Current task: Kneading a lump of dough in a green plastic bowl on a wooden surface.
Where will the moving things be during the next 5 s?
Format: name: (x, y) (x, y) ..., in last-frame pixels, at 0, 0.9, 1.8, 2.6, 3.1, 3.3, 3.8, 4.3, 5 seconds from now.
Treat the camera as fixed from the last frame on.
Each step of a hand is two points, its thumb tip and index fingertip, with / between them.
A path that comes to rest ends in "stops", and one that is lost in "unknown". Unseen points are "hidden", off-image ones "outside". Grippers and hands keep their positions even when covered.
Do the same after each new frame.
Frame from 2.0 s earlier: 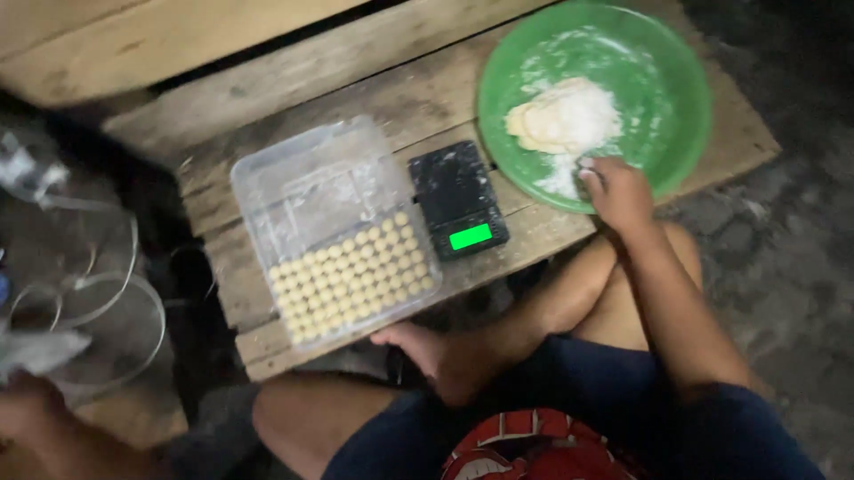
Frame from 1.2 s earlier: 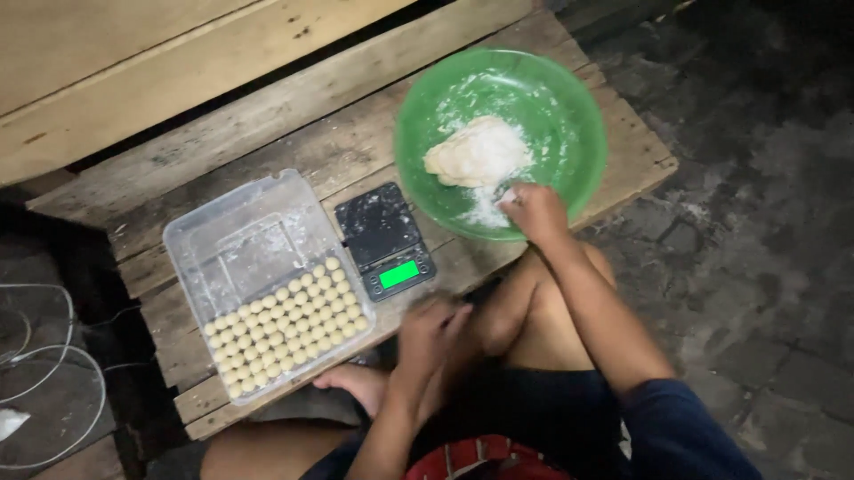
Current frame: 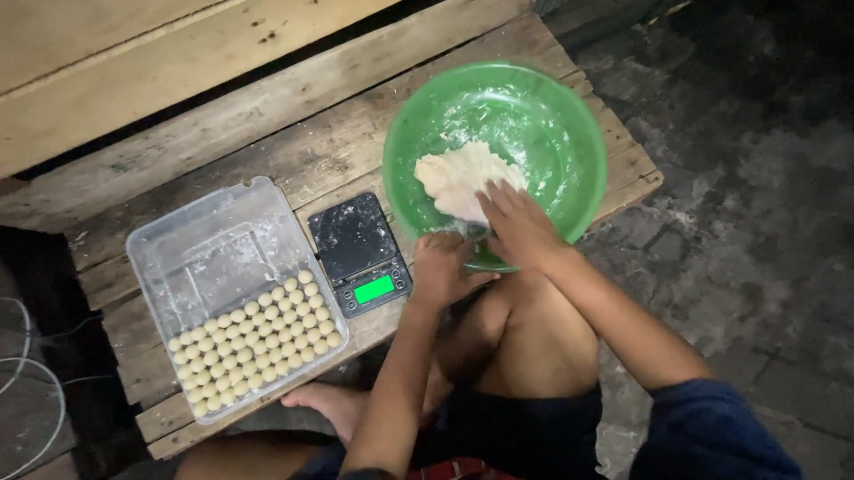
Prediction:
lump of dough: (467, 180) (488, 182) (501, 199) (491, 227) stops
left hand: (498, 276)/(470, 255) (497, 272)/(466, 254) (498, 273)/(467, 250) (399, 162)/(385, 164) (401, 156)/(387, 156) stops
right hand: (489, 226)/(477, 193) (485, 238)/(483, 206) (484, 196)/(501, 203) (502, 214)/(490, 211) (453, 175)/(465, 166) (466, 205)/(478, 210) (472, 165)/(478, 156) (507, 191)/(496, 190) (496, 186)/(504, 206)

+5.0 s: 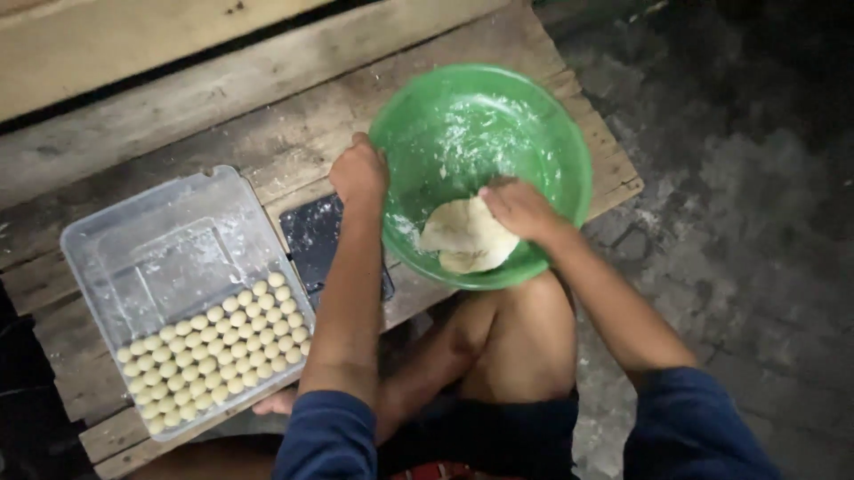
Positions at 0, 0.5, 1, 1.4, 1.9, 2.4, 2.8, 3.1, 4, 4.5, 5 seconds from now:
lump of dough: (470, 233) (464, 237) (455, 191) (455, 185) (435, 187) (450, 219) (445, 207) (461, 232) (452, 203) (450, 228) (471, 197)
green plastic bowl: (480, 176) (479, 175) (482, 170) (483, 173) (480, 173) (478, 172) (482, 175) (481, 173) (475, 158) (477, 162) (480, 167)
left hand: (382, 153)/(365, 149) (382, 152)/(364, 148) (380, 153)/(367, 153) (379, 157)/(367, 155) (375, 152)/(367, 151) (370, 155)/(365, 157) (374, 151)/(367, 152) (366, 155)/(365, 153) stops
right hand: (484, 192)/(490, 211) (484, 258)/(490, 233) (438, 177)/(447, 165) (482, 179)/(484, 145) (417, 178)/(420, 140) (500, 230)/(490, 216) (408, 206)/(404, 182) (457, 281)/(440, 243) (450, 213)/(450, 178) (458, 209)/(460, 192) (458, 161)/(473, 143)

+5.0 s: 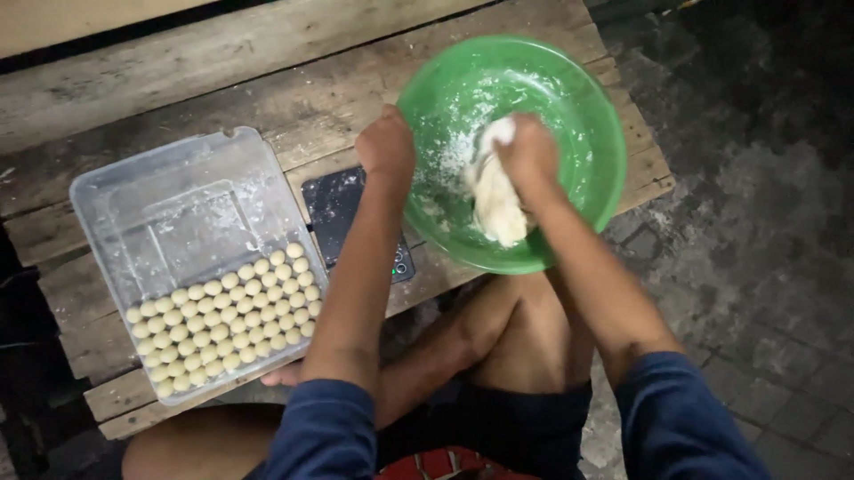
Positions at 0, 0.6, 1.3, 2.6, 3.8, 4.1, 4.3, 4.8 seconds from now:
lump of dough: (498, 184) (480, 193) (519, 129) (480, 164) (486, 174) (485, 148) (492, 150) (487, 172)
left hand: (390, 129)/(392, 128) (392, 127)/(391, 128) (393, 132)/(394, 130) (391, 136)/(391, 135) (398, 137)/(390, 136) (393, 137)/(391, 136) (392, 138)/(392, 136) (399, 132)/(392, 104)
right hand: (488, 145)/(506, 128) (445, 203)/(436, 187) (519, 161)/(531, 121) (501, 188)/(500, 185) (482, 183)/(489, 136) (485, 140)/(484, 120) (500, 179)/(501, 135) (487, 186)/(520, 123)

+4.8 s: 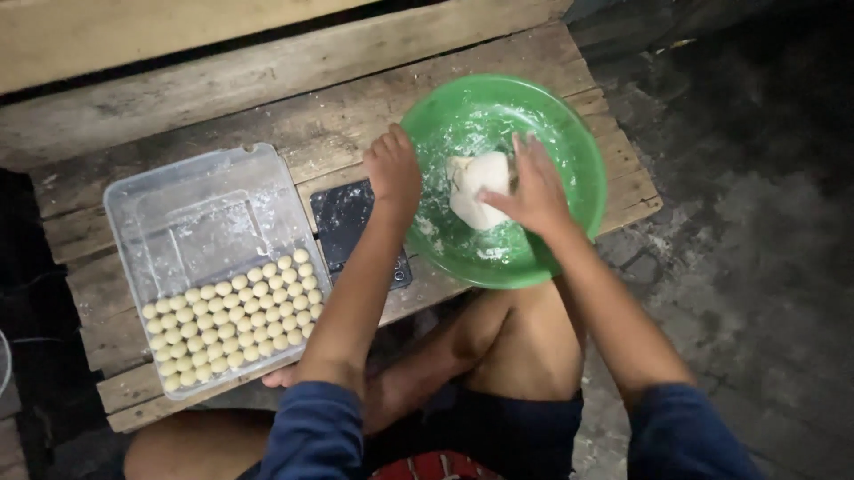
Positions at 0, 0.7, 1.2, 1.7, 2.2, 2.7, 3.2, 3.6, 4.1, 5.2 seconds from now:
left hand: (400, 152)/(394, 127) (459, 180)/(461, 176) (487, 226)/(469, 159) (453, 197)/(445, 175) (448, 195)/(440, 167) (478, 286)/(470, 257) (482, 255)/(475, 214) (494, 212)/(493, 154) (444, 190)/(439, 176) (494, 279)/(494, 235)
right hand: (478, 203)/(509, 146) (495, 240)/(494, 220) (472, 244)/(491, 183) (493, 233)/(494, 204) (509, 202)/(516, 200) (453, 176)/(452, 141) (480, 224)/(477, 194) (489, 208)/(504, 155) (514, 189)/(516, 172) (483, 221)/(471, 179)

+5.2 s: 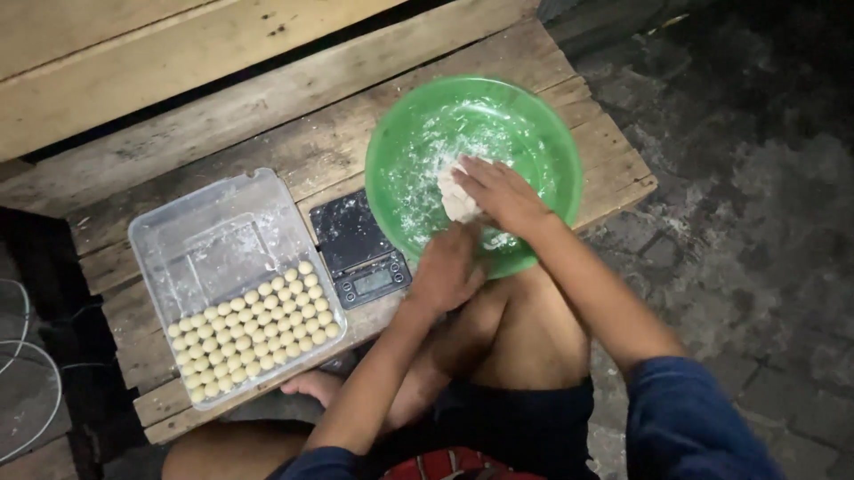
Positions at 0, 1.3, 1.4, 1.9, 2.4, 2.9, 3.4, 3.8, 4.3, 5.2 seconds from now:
lump of dough: (466, 189) (464, 178) (464, 175) (468, 176) (492, 190) (479, 187) (504, 189) (502, 195) (508, 160) (513, 184)
green plastic bowl: (474, 177) (478, 170) (478, 170) (478, 170) (478, 170) (478, 170) (485, 161) stops
left hand: (485, 265)/(480, 223) (375, 204)/(356, 178) (377, 204)/(361, 177) (405, 182)/(410, 167) (499, 228)/(507, 166) (504, 266)/(483, 227) (515, 268)/(493, 254) (514, 268)/(491, 257) (511, 270)/(486, 256) (504, 268)/(484, 250)
right hand: (472, 213)/(454, 174) (449, 181)/(466, 144) (449, 178)/(466, 142) (460, 188)/(470, 151) (509, 213)/(503, 198) (461, 193)/(478, 148) (507, 170)/(517, 136) (470, 232)/(479, 179) (505, 136)/(518, 116) (465, 181)/(485, 173)

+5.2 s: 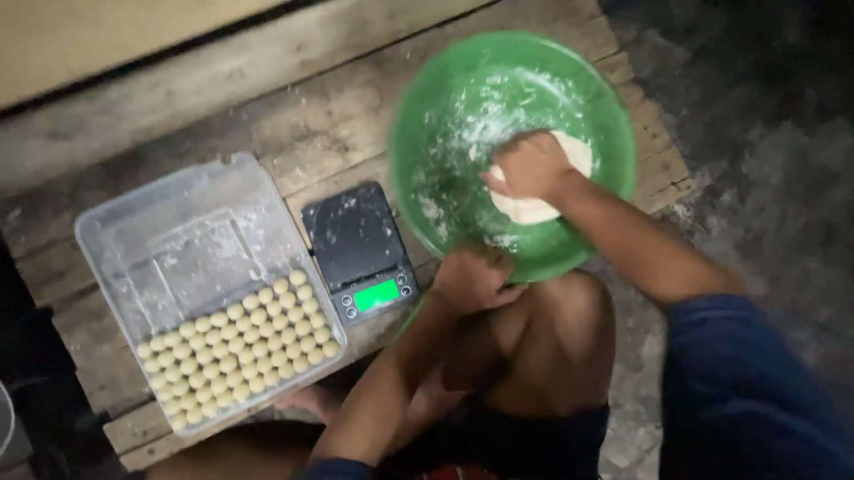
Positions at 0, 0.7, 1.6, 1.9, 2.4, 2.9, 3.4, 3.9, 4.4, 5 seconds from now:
lump of dough: (540, 180) (546, 212) (515, 156) (524, 208) (505, 206) (503, 146) (505, 187) (500, 159) (538, 200) (520, 170)
right hand: (484, 174)/(507, 163) (553, 224)/(558, 196) (497, 125)/(519, 112) (528, 245)/(528, 215) (465, 205)/(506, 175) (481, 119)/(504, 113) (530, 214)/(530, 196) (461, 145)/(474, 119) (550, 203)/(564, 184) (460, 191)/(484, 133)

